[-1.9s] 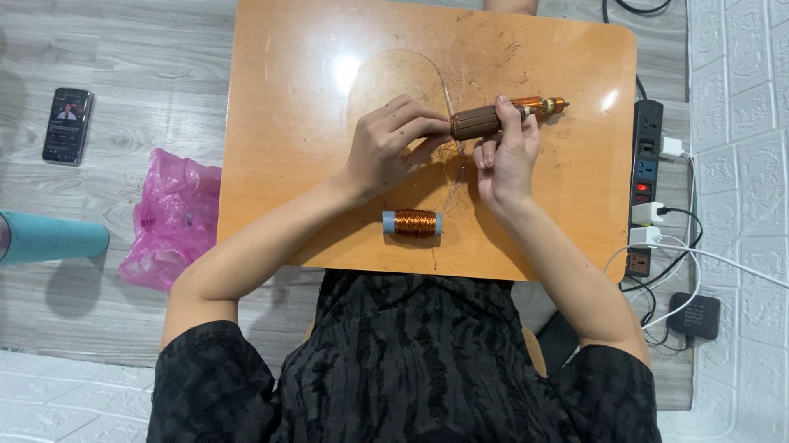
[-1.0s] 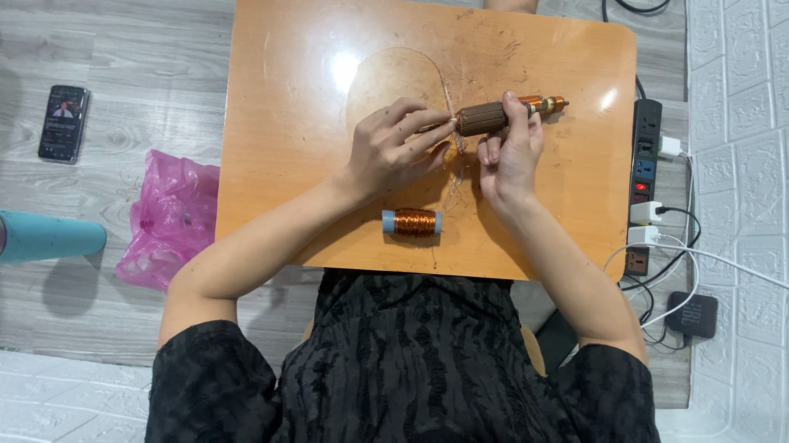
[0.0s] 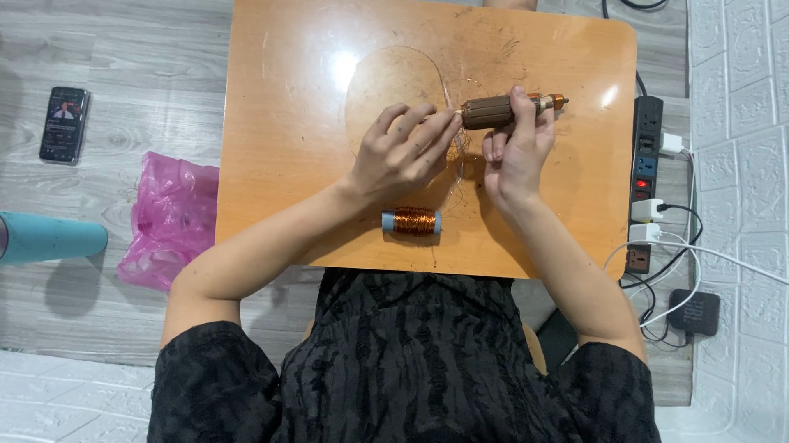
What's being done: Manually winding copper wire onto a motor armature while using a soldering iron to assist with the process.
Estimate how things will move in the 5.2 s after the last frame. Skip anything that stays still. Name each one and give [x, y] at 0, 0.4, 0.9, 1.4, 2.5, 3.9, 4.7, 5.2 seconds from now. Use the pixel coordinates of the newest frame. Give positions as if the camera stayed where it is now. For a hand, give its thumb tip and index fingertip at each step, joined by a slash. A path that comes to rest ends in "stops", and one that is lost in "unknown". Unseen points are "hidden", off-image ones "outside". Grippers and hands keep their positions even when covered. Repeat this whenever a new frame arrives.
brown motor armature with partial copper winding: [488, 112] [489, 111] [490, 113] [478, 119] [475, 121] [476, 122] [452, 135] [436, 119]
left hand: [444, 135]/[455, 118] [443, 136]/[459, 106] [447, 135]/[462, 113] [448, 130]/[451, 125] [456, 130]/[450, 119] [457, 136]/[446, 129] [462, 153]/[458, 111] [438, 122]/[448, 92]
right hand: [520, 94]/[522, 113] [524, 91]/[522, 109] [524, 91]/[523, 111] [510, 90]/[513, 114] [506, 94]/[504, 116] [508, 92]/[511, 113] [462, 109]/[480, 124] [454, 110]/[463, 118]

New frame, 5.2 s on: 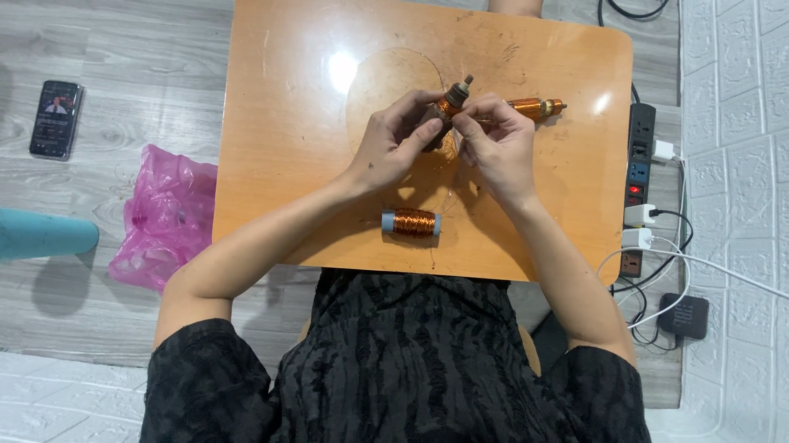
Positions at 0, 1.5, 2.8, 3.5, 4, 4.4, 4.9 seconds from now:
brown motor armature with partial copper winding: [438, 121] [431, 113] [433, 120] [410, 115] [401, 105] [381, 83] [382, 85]
left hand: [440, 124]/[450, 94] [439, 131]/[439, 92] [438, 119]/[448, 109] [408, 83]/[440, 86] [391, 71]/[425, 77] [367, 48]/[400, 50] [371, 52]/[402, 55]
right hand: [455, 113]/[464, 120] [460, 121]/[462, 119] [452, 125]/[456, 96] [455, 134]/[458, 93] [456, 122]/[458, 105] [454, 123]/[456, 120] [469, 108]/[465, 106]

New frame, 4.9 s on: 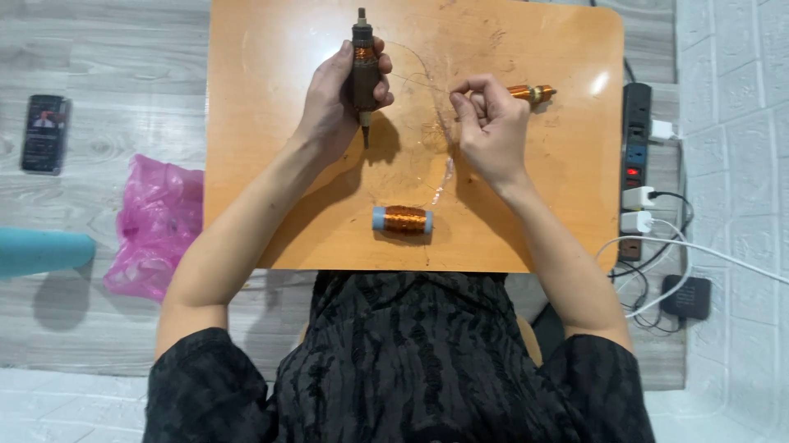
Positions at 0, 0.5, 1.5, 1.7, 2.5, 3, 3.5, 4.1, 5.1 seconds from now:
brown motor armature with partial copper winding: [364, 79] [398, 103] [405, 130] [405, 139] [415, 122] [413, 97] [412, 97] [414, 101] [405, 82]
left hand: [349, 45]/[383, 46] [396, 75]/[418, 76] [411, 151]/[418, 69] [397, 156]/[421, 83] [430, 132]/[419, 97] [434, 109]/[426, 70] [430, 109]/[417, 75] [434, 115]/[429, 72] [416, 92]/[415, 57]
right hand: [455, 97]/[451, 95] [432, 112]/[437, 91] [419, 123]/[413, 74] [424, 143]/[409, 102] [432, 126]/[431, 102] [440, 102]/[447, 80] [441, 104]/[446, 102] [451, 95]/[446, 89] [438, 102]/[437, 103]

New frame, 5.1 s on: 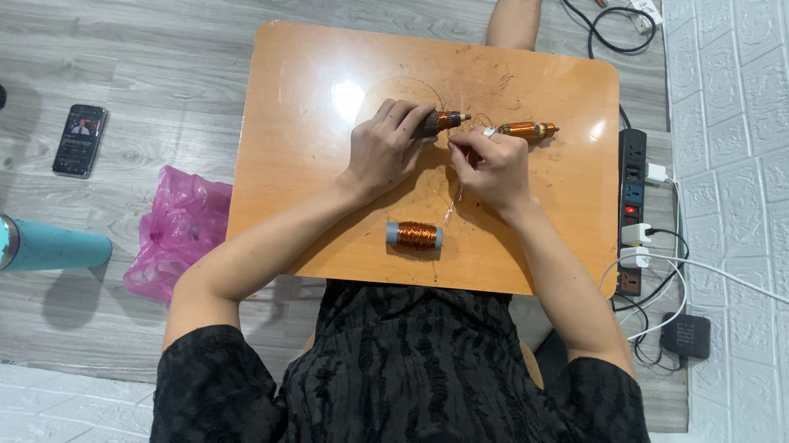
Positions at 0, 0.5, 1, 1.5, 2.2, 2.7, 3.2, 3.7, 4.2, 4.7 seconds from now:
brown motor armature with partial copper winding: [422, 126] [430, 135] [433, 137] [429, 130] [431, 138] [432, 142] [430, 136] [424, 129] [427, 134] [422, 142]
left hand: [431, 135]/[432, 105] [446, 140]/[450, 118] [433, 129]/[449, 122] [436, 131]/[441, 109] [438, 138]/[448, 119] [439, 137]/[444, 136] [436, 133]/[441, 127] [432, 129]/[432, 108] [438, 141]/[441, 108] [439, 144]/[440, 124]
right hand: [451, 143]/[450, 144] [472, 125]/[466, 126] [461, 136]/[464, 138] [454, 143]/[455, 147] [470, 140]/[464, 138] [461, 132]/[466, 135] [456, 138]/[464, 144] [451, 143]/[450, 140] [450, 140]/[448, 138] [455, 137]/[451, 140]

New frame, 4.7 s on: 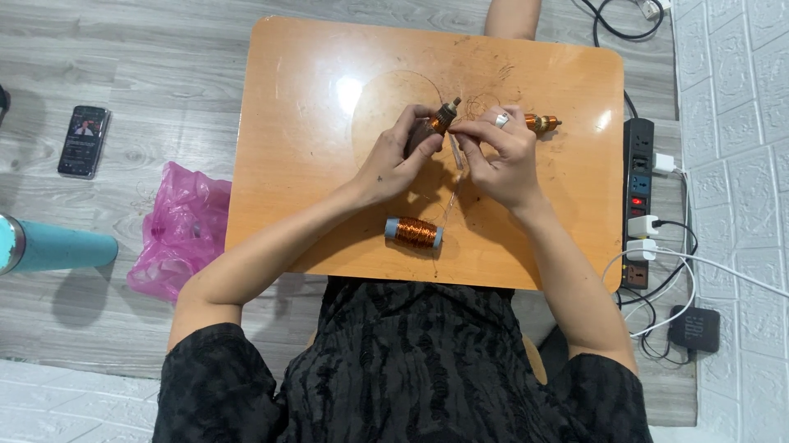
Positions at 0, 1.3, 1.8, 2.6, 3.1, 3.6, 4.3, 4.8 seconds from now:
brown motor armature with partial copper winding: [423, 133] [403, 130] [399, 131] [397, 126] [398, 128] [399, 129] [407, 134] [404, 141]
left hand: [440, 135]/[441, 114] [403, 97]/[427, 100] [392, 93]/[417, 104] [391, 89]/[425, 101] [399, 98]/[425, 105] [411, 109]/[429, 92] [428, 134]/[436, 107] [418, 114]/[435, 107]
right hand: [456, 128]/[451, 131] [444, 135]/[472, 97] [420, 172]/[516, 73] [435, 149]/[459, 125] [472, 141]/[466, 137] [497, 119]/[478, 136] [478, 134]/[461, 117] [449, 148]/[449, 113]

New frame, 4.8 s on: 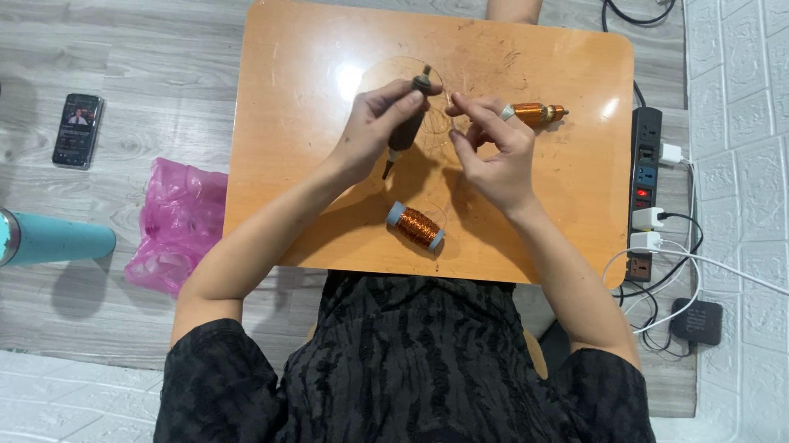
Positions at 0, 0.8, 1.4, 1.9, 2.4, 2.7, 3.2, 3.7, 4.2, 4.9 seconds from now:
brown motor armature with partial copper winding: [406, 126] [412, 120] [425, 118] [435, 124] [439, 126] [445, 125] [459, 128] [472, 126] [488, 126] [476, 132]
left hand: [420, 97]/[438, 89] [403, 84]/[419, 80] [412, 93]/[419, 84] [423, 99]/[424, 89] [428, 109]/[425, 94] [433, 115]/[428, 99] [448, 124]/[447, 99] [447, 126]/[447, 112] [425, 111]/[426, 80] [430, 109]/[436, 104]
right hand: [453, 133]/[453, 96] [437, 159]/[451, 83] [423, 164]/[442, 93] [429, 137]/[489, 101] [420, 140]/[446, 109] [426, 132]/[437, 106] [437, 129]/[454, 100] [472, 133]/[475, 94] [491, 137]/[496, 98] [474, 149]/[479, 111]

